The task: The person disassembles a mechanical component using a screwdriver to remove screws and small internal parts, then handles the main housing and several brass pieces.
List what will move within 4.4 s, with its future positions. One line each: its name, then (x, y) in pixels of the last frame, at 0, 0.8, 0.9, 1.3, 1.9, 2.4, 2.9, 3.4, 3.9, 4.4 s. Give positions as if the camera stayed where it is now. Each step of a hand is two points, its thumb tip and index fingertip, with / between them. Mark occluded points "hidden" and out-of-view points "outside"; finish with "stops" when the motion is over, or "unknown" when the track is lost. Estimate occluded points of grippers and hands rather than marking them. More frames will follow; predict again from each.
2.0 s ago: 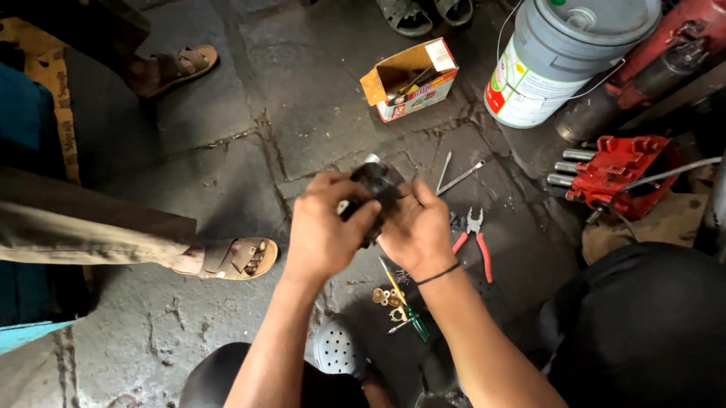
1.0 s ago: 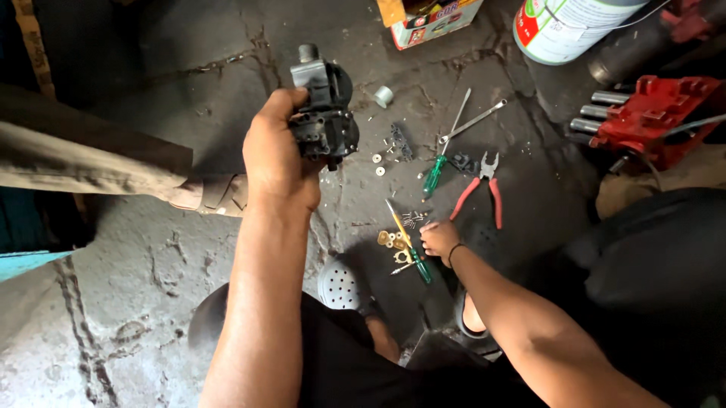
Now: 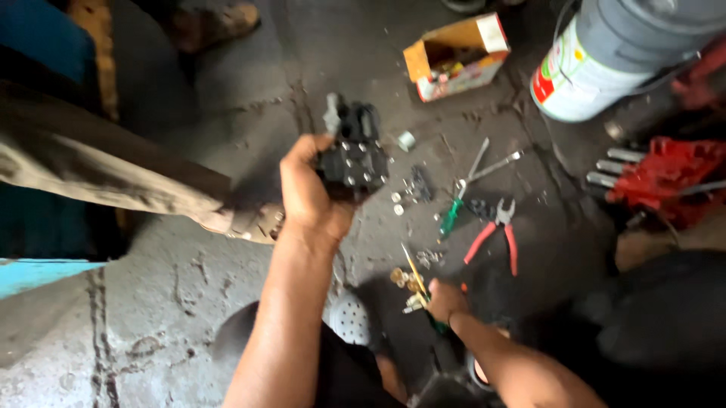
black and grey mechanical housing: (352, 147) (342, 147) (341, 146) (344, 148) (352, 143) (330, 148) (342, 136) (331, 139) (356, 144) (356, 142)
green-handled screwdriver with yellow shaft: (423, 290) (392, 288) (388, 299) (381, 305) stops
black and orange screwdriver with silver shaft: (438, 298) (438, 298) (438, 298) (438, 298) (438, 298) (431, 299) (455, 297) (592, 167) (517, 182) (489, 191)
left hand: (326, 136)/(355, 131) (321, 136)/(336, 130) (321, 130)/(334, 128) (323, 119)/(335, 126) (311, 130)/(353, 122) (293, 133)/(330, 123) (304, 118)/(334, 105) (294, 127)/(323, 113) (326, 141)/(350, 122) (329, 148)/(352, 121)
right hand: (423, 300)/(432, 289) (402, 300)/(403, 291) (402, 307)/(399, 298) (390, 299)/(392, 297) (433, 272)/(434, 273) (445, 289)/(441, 286) (457, 291)/(452, 276) (516, 190)/(469, 186) (461, 205)/(462, 197) (459, 212)/(454, 203)

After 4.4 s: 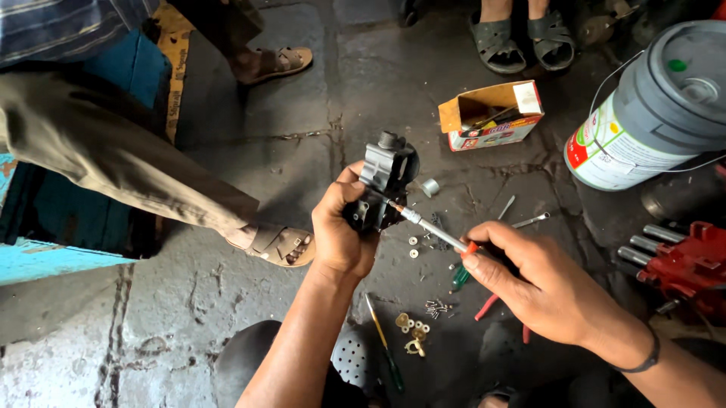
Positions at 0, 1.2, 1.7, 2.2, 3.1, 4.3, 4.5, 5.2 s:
black and grey mechanical housing: (380, 184) (399, 192) (394, 190) (388, 192) (385, 187) (382, 185) stops
black and orange screwdriver with silver shaft: (468, 249) (482, 266) (473, 265) (469, 255) (483, 258) (486, 257) (481, 264) (481, 257)
left hand: (355, 186)/(379, 164) (383, 205)/(398, 177) (378, 203)/(395, 174) (368, 191)/(386, 176) (366, 184)/(381, 174) stops
right hand: (467, 262)/(464, 253) (473, 235)/(490, 294) (472, 232)/(498, 279) (467, 230)/(482, 252) (468, 242)/(472, 227) (515, 222)/(489, 249) (508, 235)/(475, 263) (518, 225)/(479, 228)

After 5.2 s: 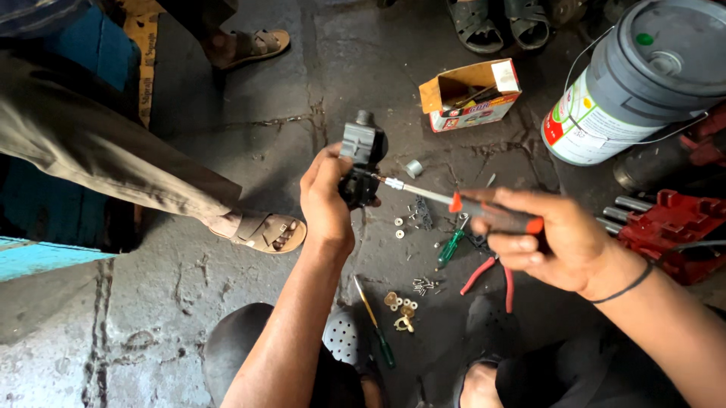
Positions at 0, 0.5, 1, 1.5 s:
right hand: (497, 196)/(460, 201) (474, 224)/(464, 192) (508, 187)/(488, 216) (486, 213)/(479, 188)

